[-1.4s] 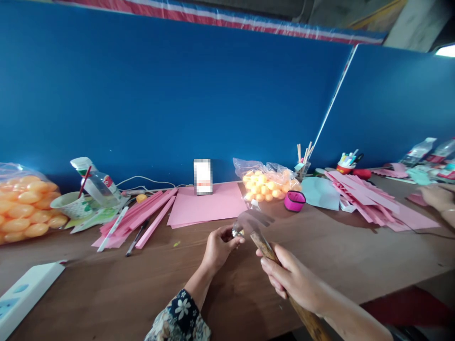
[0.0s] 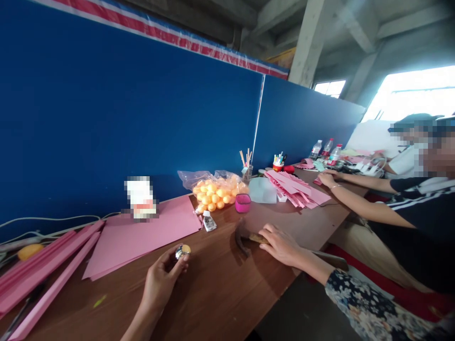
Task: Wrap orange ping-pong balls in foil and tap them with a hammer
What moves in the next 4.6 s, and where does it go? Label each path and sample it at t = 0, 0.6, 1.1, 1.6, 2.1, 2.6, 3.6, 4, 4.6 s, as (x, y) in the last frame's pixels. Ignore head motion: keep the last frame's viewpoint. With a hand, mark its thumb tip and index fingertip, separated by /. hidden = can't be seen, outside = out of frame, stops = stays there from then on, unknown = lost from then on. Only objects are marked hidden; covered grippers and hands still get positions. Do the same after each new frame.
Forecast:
claw hammer with wooden handle: (283, 247) (281, 237) stops
orange ping-pong ball partly wrapped in foil: (183, 252) (184, 253) (183, 251) (184, 251) (181, 250) (173, 248) stops
left hand: (189, 255)/(183, 244) (189, 255)/(184, 245) (188, 254)/(185, 244) (189, 254)/(185, 244) (187, 254)/(182, 242) (170, 248)/(171, 240) (174, 249)/(170, 239) (177, 250)/(172, 239) (178, 252)/(173, 241)
right hand: (262, 244)/(261, 238) (251, 225)/(246, 221) (210, 223)/(211, 227) (209, 220)/(210, 225) (205, 218)/(204, 223) (185, 233)/(186, 234) (182, 242)/(184, 245) (182, 244)/(183, 247) (181, 246)/(181, 248)

